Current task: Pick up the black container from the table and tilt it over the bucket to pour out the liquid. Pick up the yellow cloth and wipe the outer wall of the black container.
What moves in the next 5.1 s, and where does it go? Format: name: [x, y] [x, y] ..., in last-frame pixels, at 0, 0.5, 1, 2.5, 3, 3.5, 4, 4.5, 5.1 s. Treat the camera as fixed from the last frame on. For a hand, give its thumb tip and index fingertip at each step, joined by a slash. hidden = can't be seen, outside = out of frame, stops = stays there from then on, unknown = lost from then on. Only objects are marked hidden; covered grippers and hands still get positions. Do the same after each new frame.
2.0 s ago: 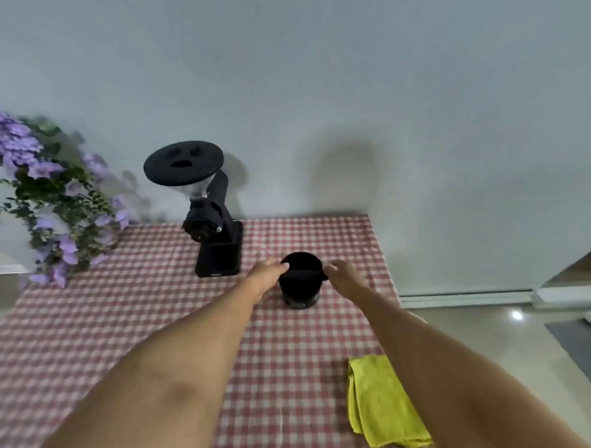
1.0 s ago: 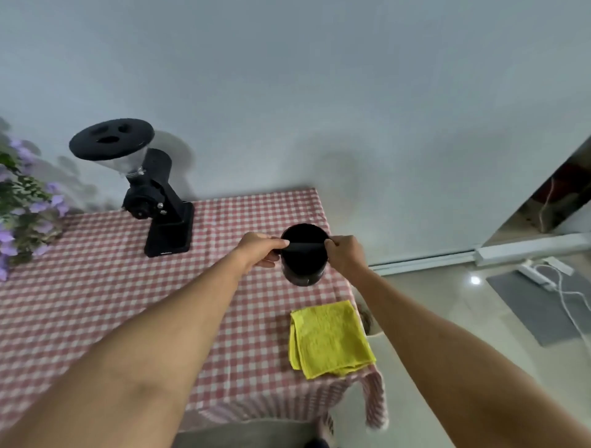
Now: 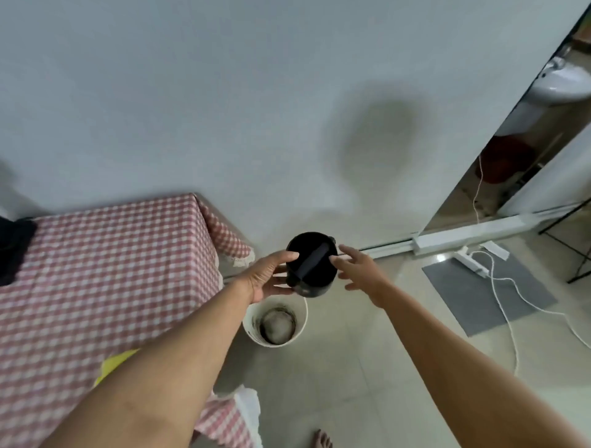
black container with crossbar: [311, 264] [300, 249] [280, 267] [269, 304] [272, 302] [270, 302] [278, 285] [256, 248] [178, 253]
left hand: [299, 259]/[299, 262] [289, 243]/[290, 247] [271, 267]/[270, 261] [278, 315]/[264, 298] [279, 321]/[273, 296] [281, 318]/[270, 295] [269, 279]/[269, 287] [234, 252]/[242, 257] [151, 259]/[163, 261]
right hand: [330, 258]/[337, 247] [316, 258]/[314, 250] [294, 272]/[288, 263] [302, 312]/[303, 294] [301, 312]/[302, 295] [302, 313]/[302, 294] [288, 278]/[288, 271] [273, 247]/[267, 243] [195, 262]/[201, 243]

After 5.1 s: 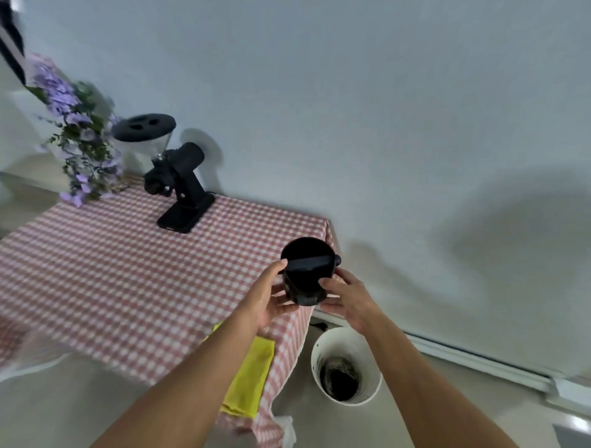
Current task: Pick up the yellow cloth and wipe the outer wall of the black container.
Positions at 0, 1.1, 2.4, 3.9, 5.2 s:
black container with crossbar: [307, 270] [231, 338] [211, 295] [201, 265] [198, 260]
yellow cloth: [248, 374] [248, 374] [237, 364] [234, 268] [228, 247]
left hand: [288, 265]/[293, 270] [222, 333]/[235, 301] [211, 286]/[227, 278] [196, 262]/[217, 252] [193, 252]/[211, 242]
right hand: [319, 285]/[327, 270] [247, 337]/[250, 338] [230, 351]/[256, 358] [193, 262]/[225, 252] [190, 242]/[203, 233]

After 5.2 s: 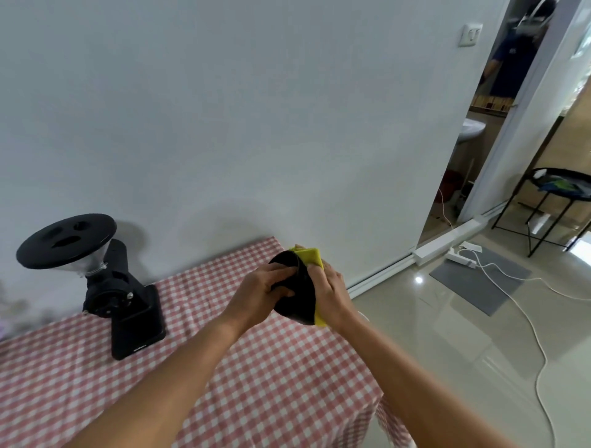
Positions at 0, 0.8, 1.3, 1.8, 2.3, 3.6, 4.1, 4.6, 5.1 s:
black container with crossbar: [296, 289] [296, 273] [292, 267] [293, 280] [299, 272] [311, 294] [307, 298] [316, 284] [309, 277]
yellow cloth: [311, 261] [313, 304] [330, 269] [314, 260] [333, 279] [337, 267] [334, 289] [337, 273] [329, 279]
left hand: [286, 288]/[296, 268] [284, 273]/[290, 254] [292, 266]/[277, 249] [293, 276]/[294, 251] [290, 272]/[293, 244] [305, 281]/[311, 259] [301, 280]/[310, 263] [314, 284]/[316, 255] [304, 270]/[304, 246]
right hand: [309, 264]/[293, 261] [301, 257]/[306, 265] [306, 280]/[315, 251] [309, 266]/[302, 240] [325, 260]/[314, 244] [341, 243]/[328, 259] [322, 254]/[311, 246] [333, 247]/[327, 245] [337, 248]/[315, 247]

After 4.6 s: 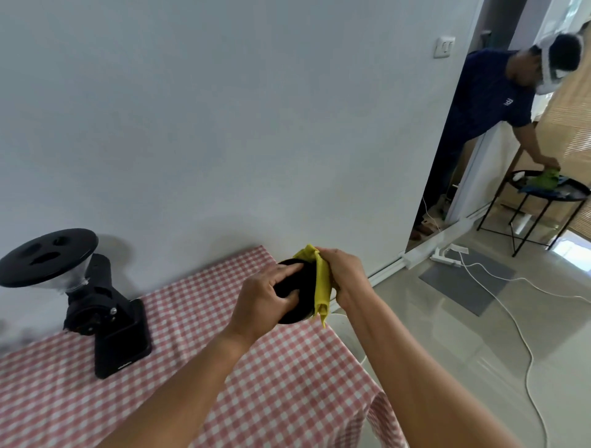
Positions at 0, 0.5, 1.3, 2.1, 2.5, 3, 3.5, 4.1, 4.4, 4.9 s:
black container with crossbar: [299, 291] [292, 285] [289, 282] [295, 292] [286, 291] [285, 280] [280, 283] [300, 298] [296, 294] [290, 284]
yellow cloth: [320, 280] [313, 286] [320, 254] [313, 317] [312, 281] [300, 253] [301, 263] [335, 310] [307, 251] [308, 264]
left hand: [297, 291]/[299, 262] [288, 278]/[287, 253] [283, 274]/[290, 256] [279, 282]/[295, 272] [289, 279]/[275, 270] [284, 268]/[275, 254] [281, 274]/[280, 250] [286, 290]/[291, 263] [284, 282]/[294, 255] [279, 273]/[284, 247]
right hand: [315, 254]/[310, 252] [319, 255]/[298, 255] [310, 264]/[302, 247] [308, 281]/[298, 274] [306, 283]/[312, 265] [306, 259]/[303, 241] [297, 274]/[295, 247] [315, 269]/[311, 283] [311, 243]/[296, 251] [311, 272]/[305, 257]

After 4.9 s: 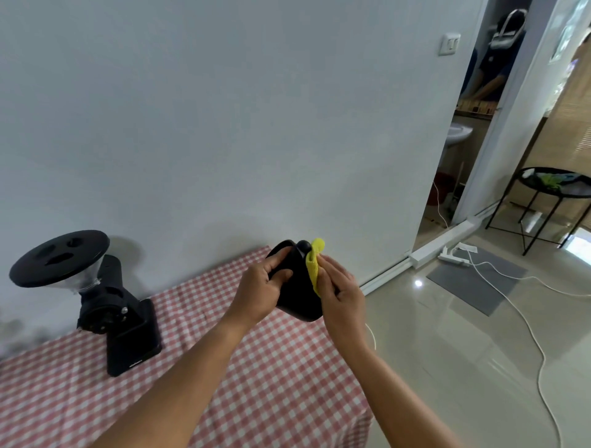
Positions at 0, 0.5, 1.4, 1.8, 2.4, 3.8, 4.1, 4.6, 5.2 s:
black container with crossbar: [296, 283] [316, 297] [300, 276] [302, 284] [308, 308] [285, 278] [289, 265] [292, 266] [293, 258]
yellow cloth: [315, 263] [343, 285] [331, 283] [325, 278] [337, 331] [311, 265] [306, 276] [322, 293] [300, 281]
left hand: [286, 271]/[290, 246] [300, 285]/[310, 260] [290, 269]/[297, 243] [291, 272]/[300, 245] [304, 298]/[321, 291] [279, 250]/[258, 255] [278, 249]/[259, 261] [284, 260]/[261, 246] [280, 259]/[270, 259]
right hand: [317, 271]/[311, 256] [324, 254]/[314, 258] [325, 254]/[318, 252] [329, 245]/[302, 248] [308, 272]/[303, 285] [317, 282]/[308, 262] [312, 303]/[303, 272] [325, 257]/[316, 246] [295, 285]/[278, 261]

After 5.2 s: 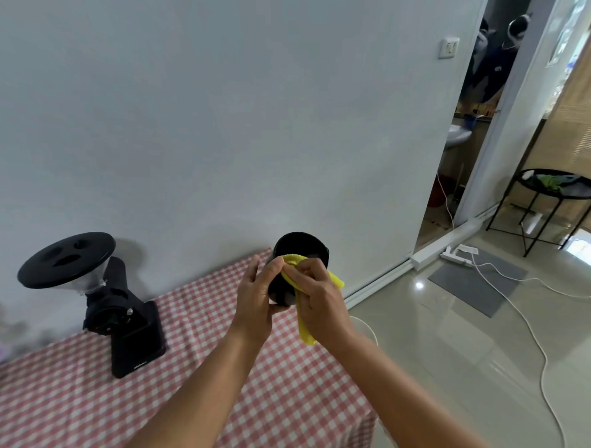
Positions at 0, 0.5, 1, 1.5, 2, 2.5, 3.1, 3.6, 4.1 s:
black container with crossbar: [297, 259] [291, 251] [288, 250] [295, 258] [291, 259] [291, 282] [292, 275] [296, 284] [298, 292]
yellow cloth: [305, 282] [303, 284] [296, 284] [308, 293] [315, 268] [330, 280] [333, 296] [340, 288] [310, 261]
left hand: [285, 259]/[275, 259] [289, 255]/[282, 250] [279, 252]/[278, 253] [290, 256]/[291, 257] [278, 253]/[279, 256] [283, 264]/[284, 265] [292, 283]/[291, 247] [285, 283]/[293, 253] [292, 267]/[293, 274]
right hand: [300, 285]/[283, 262] [313, 265]/[303, 257] [298, 277]/[289, 267] [311, 264]/[302, 243] [323, 284]/[297, 275] [303, 238]/[305, 258] [325, 261]/[331, 268] [319, 254]/[325, 261] [304, 248]/[298, 250]

